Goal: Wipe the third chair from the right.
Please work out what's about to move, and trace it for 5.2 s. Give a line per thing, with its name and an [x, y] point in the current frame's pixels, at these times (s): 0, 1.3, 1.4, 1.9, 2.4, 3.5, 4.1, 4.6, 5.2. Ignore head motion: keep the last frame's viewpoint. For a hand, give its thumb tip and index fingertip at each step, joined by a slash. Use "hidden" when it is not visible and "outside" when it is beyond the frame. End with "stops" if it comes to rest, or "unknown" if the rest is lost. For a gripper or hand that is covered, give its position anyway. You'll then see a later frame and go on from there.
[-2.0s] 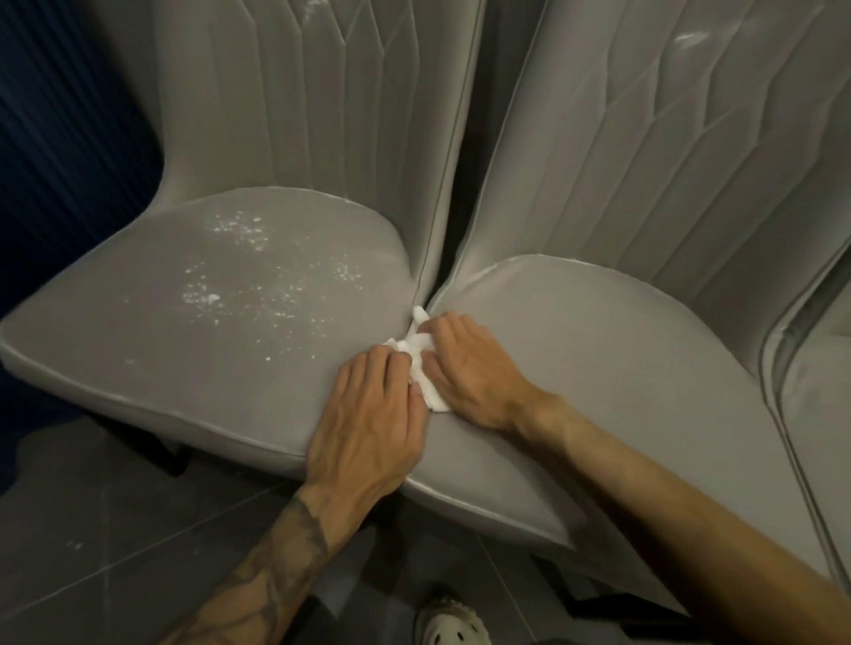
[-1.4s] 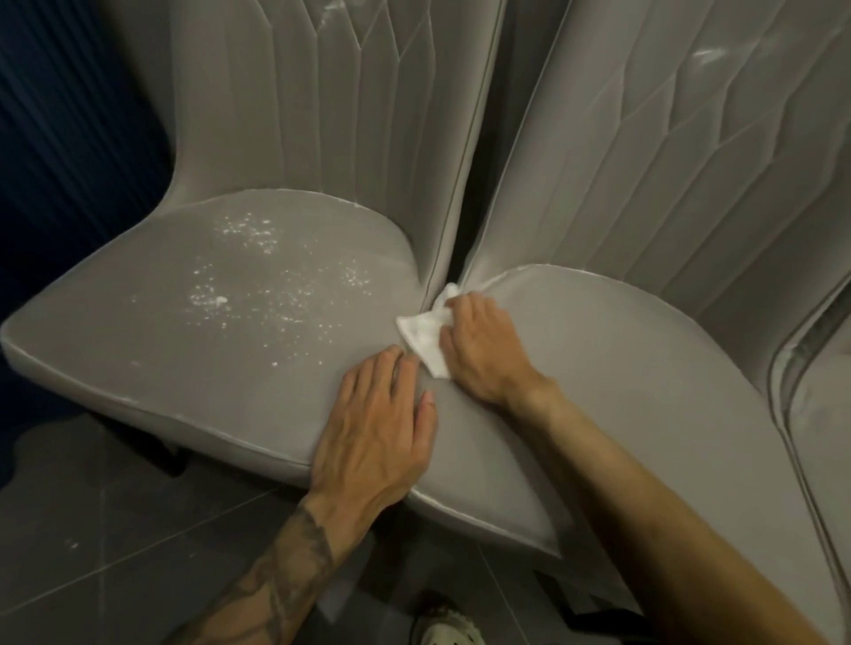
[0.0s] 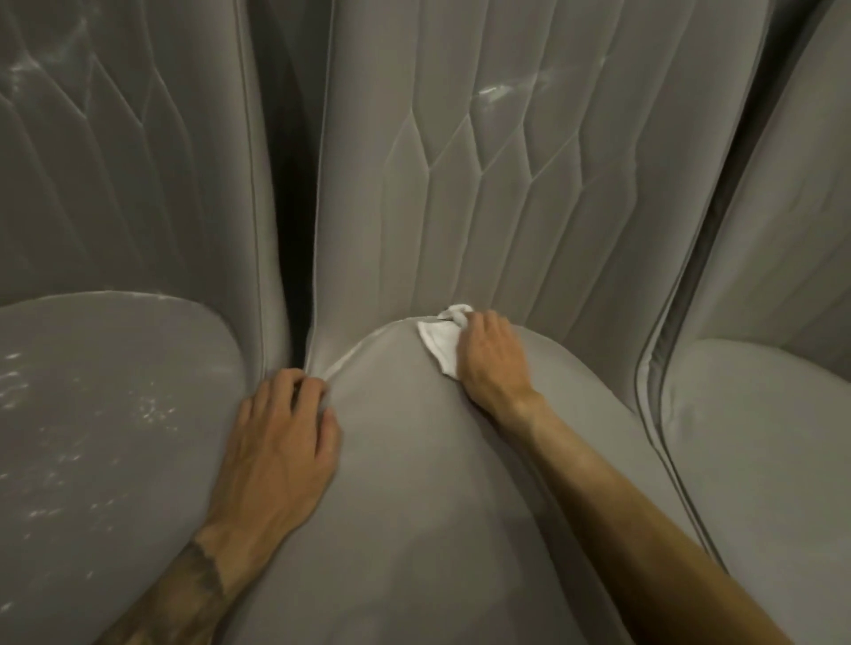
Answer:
white wiping cloth: [448, 340] [407, 343] [465, 337] [477, 343] [342, 382] [475, 243] outside outside [464, 107]
left hand: [323, 412]/[319, 402] [322, 415]/[317, 400] [323, 414]/[319, 400] [323, 416]/[320, 400] [317, 411]/[312, 411] [355, 304]/[345, 272] [392, 91]/[374, 10] [394, 89]/[375, 10] [390, 96]/[379, 12]
right hand: [465, 338]/[455, 313] [422, 334]/[418, 312] [486, 331]/[485, 316] [505, 341]/[503, 326] [344, 373]/[351, 348] [501, 237]/[488, 213] [644, 22]/outside outside [473, 117]/[480, 73]

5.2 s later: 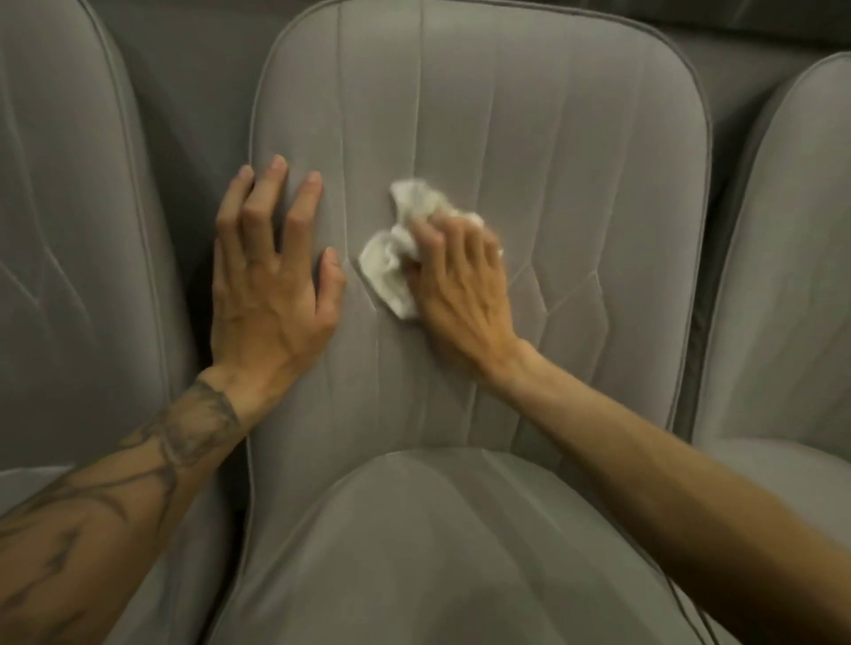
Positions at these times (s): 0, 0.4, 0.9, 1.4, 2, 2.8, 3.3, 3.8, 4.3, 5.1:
white wiping cloth: [407, 245] [382, 251] [371, 245] [365, 90] [438, 273] [389, 386] [441, 193] [348, 159] [420, 121] [307, 357]
left hand: [321, 247]/[297, 172] [316, 246]/[297, 170] [305, 254]/[298, 170] [300, 255]/[295, 175] [298, 252]/[294, 177] [298, 253]/[290, 177] [297, 254]/[292, 177] [299, 256]/[295, 186] [295, 258]/[293, 195] [280, 428]/[277, 371]
right hand: [418, 253]/[419, 213] [388, 259]/[396, 224] [383, 247]/[380, 215] [377, 96]/[392, 78] [446, 282]/[452, 255] [393, 382]/[397, 358] [445, 194]/[477, 182] [340, 161]/[375, 155] [432, 137]/[463, 104] [311, 362]/[328, 357]

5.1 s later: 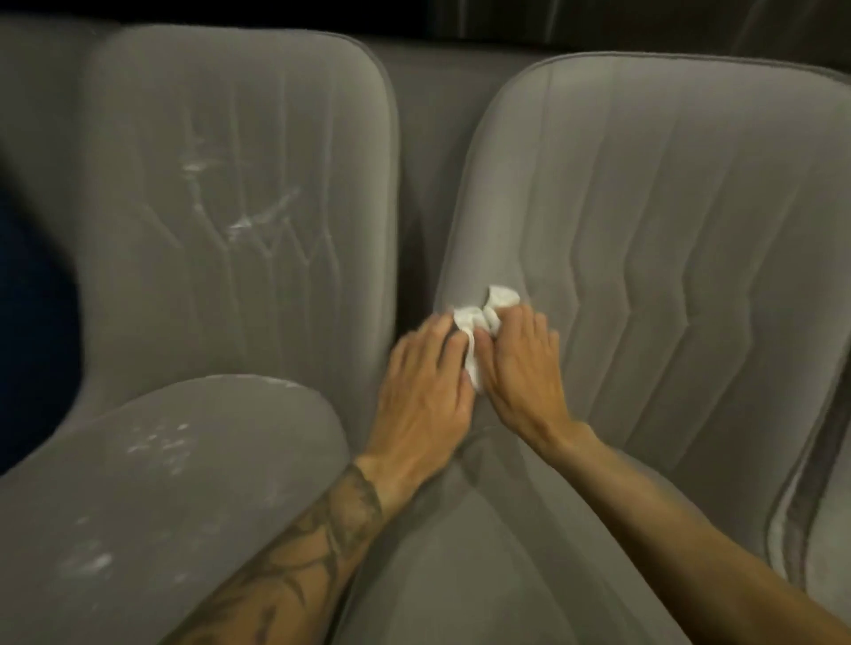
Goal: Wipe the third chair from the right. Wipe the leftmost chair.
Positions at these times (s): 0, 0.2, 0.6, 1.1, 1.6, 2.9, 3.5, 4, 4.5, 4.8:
white wiping cloth: [481, 326] [396, 411] [200, 605] [265, 435] [217, 422] [135, 528] [209, 582] [67, 609] [95, 499] [199, 433]
left hand: [460, 372]/[461, 332] [382, 474]/[385, 436] [89, 630]/[111, 579] [84, 449]/[90, 454] [110, 413]/[108, 429] [74, 442]/[92, 442] [53, 443]/[86, 443] [64, 440]/[84, 443] [43, 455]/[67, 451] [28, 458]/[66, 454]
right hand: [486, 329]/[495, 329] [405, 416]/[416, 425] [202, 577]/[237, 546] [272, 419]/[295, 424] [223, 423]/[247, 419] [138, 521]/[167, 523] [214, 585]/[238, 596] [76, 606]/[105, 611] [98, 492]/[132, 491] [200, 430]/[230, 429]

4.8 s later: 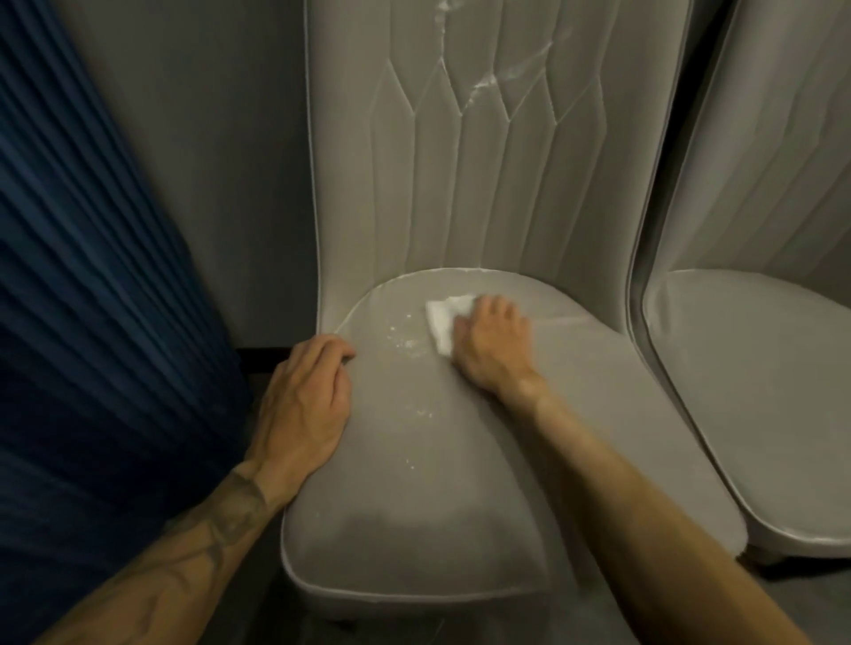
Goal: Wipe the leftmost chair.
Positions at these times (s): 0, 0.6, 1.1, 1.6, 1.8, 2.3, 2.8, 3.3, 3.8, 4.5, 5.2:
white wiping cloth: [451, 323] [414, 326] [393, 298] [326, 372] [328, 358] [414, 357] [346, 485] [300, 534] [336, 570] [484, 536] [326, 520]
left hand: [336, 370]/[349, 365] [335, 372]/[350, 362] [329, 374]/[337, 359] [286, 386]/[295, 365] [290, 404]/[294, 377] [304, 409]/[309, 402] [304, 408]/[308, 402] [273, 440]/[295, 416] [289, 432]/[297, 419] [294, 422]/[294, 421] [285, 431]/[288, 433]
right hand: [463, 317]/[478, 314] [428, 314]/[438, 310] [408, 284]/[419, 282] [329, 360]/[343, 353] [334, 342]/[351, 337] [427, 342]/[442, 339] [352, 474]/[366, 468] [307, 518]/[328, 496] [345, 567]/[368, 546] [495, 540]/[513, 544] [326, 505]/[349, 488]

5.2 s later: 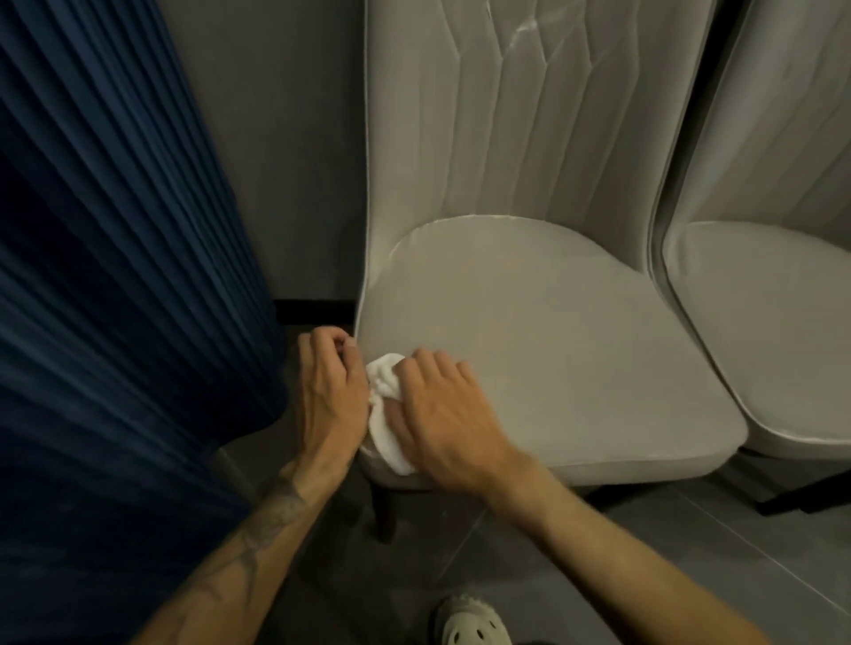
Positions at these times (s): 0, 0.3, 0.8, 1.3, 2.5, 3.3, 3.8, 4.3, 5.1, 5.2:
white wiping cloth: [390, 408] [360, 329] [411, 257] [497, 226] [417, 245] [445, 228] [403, 256] [519, 107] outside outside
left hand: [348, 343]/[350, 346] [349, 338]/[349, 340] [380, 273]/[373, 268] [401, 270]/[394, 269] [395, 268]/[396, 270] [392, 255]/[394, 269] [374, 261]/[380, 270] [405, 142]/[384, 102] [409, 7]/outside [410, 5]/outside
right hand: [391, 394]/[407, 386] [362, 325]/[373, 314] [424, 247]/[429, 242] [509, 223]/[512, 219] [424, 230]/[423, 227] [457, 217]/[455, 216] [406, 241]/[405, 241] [539, 83]/[541, 89] outside outside

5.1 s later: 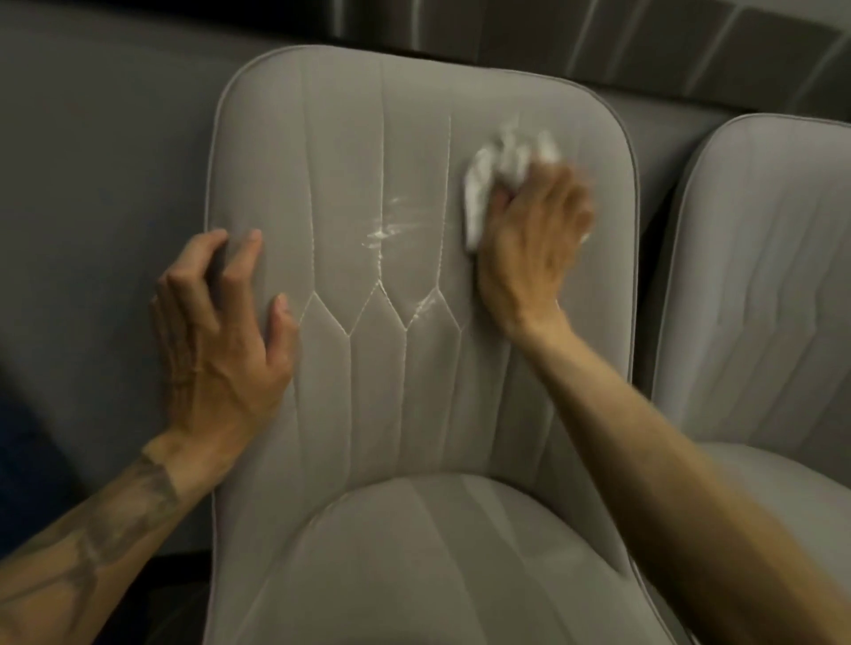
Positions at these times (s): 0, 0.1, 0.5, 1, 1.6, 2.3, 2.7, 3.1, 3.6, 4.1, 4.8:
white wiping cloth: [501, 178] [442, 263] [375, 244] [370, 208] [356, 160] [523, 176] [451, 241] [426, 275] [541, 253] [505, 307] [432, 293]
left hand: [272, 296]/[239, 238] [272, 296]/[240, 238] [270, 295]/[240, 236] [267, 295]/[241, 239] [254, 293]/[241, 239] [248, 294]/[237, 244] [245, 292]/[236, 245] [247, 294]/[235, 245] [250, 294]/[239, 246] [251, 296]/[243, 249] [231, 365]/[228, 309]
right hand: [515, 179]/[536, 168] [451, 264]/[459, 235] [392, 243]/[406, 209] [390, 210]/[401, 176] [368, 169]/[398, 166] [529, 191]/[560, 175] [470, 254]/[482, 236] [448, 289]/[461, 269] [548, 259]/[576, 257] [513, 314]/[544, 309] [446, 302]/[467, 303]

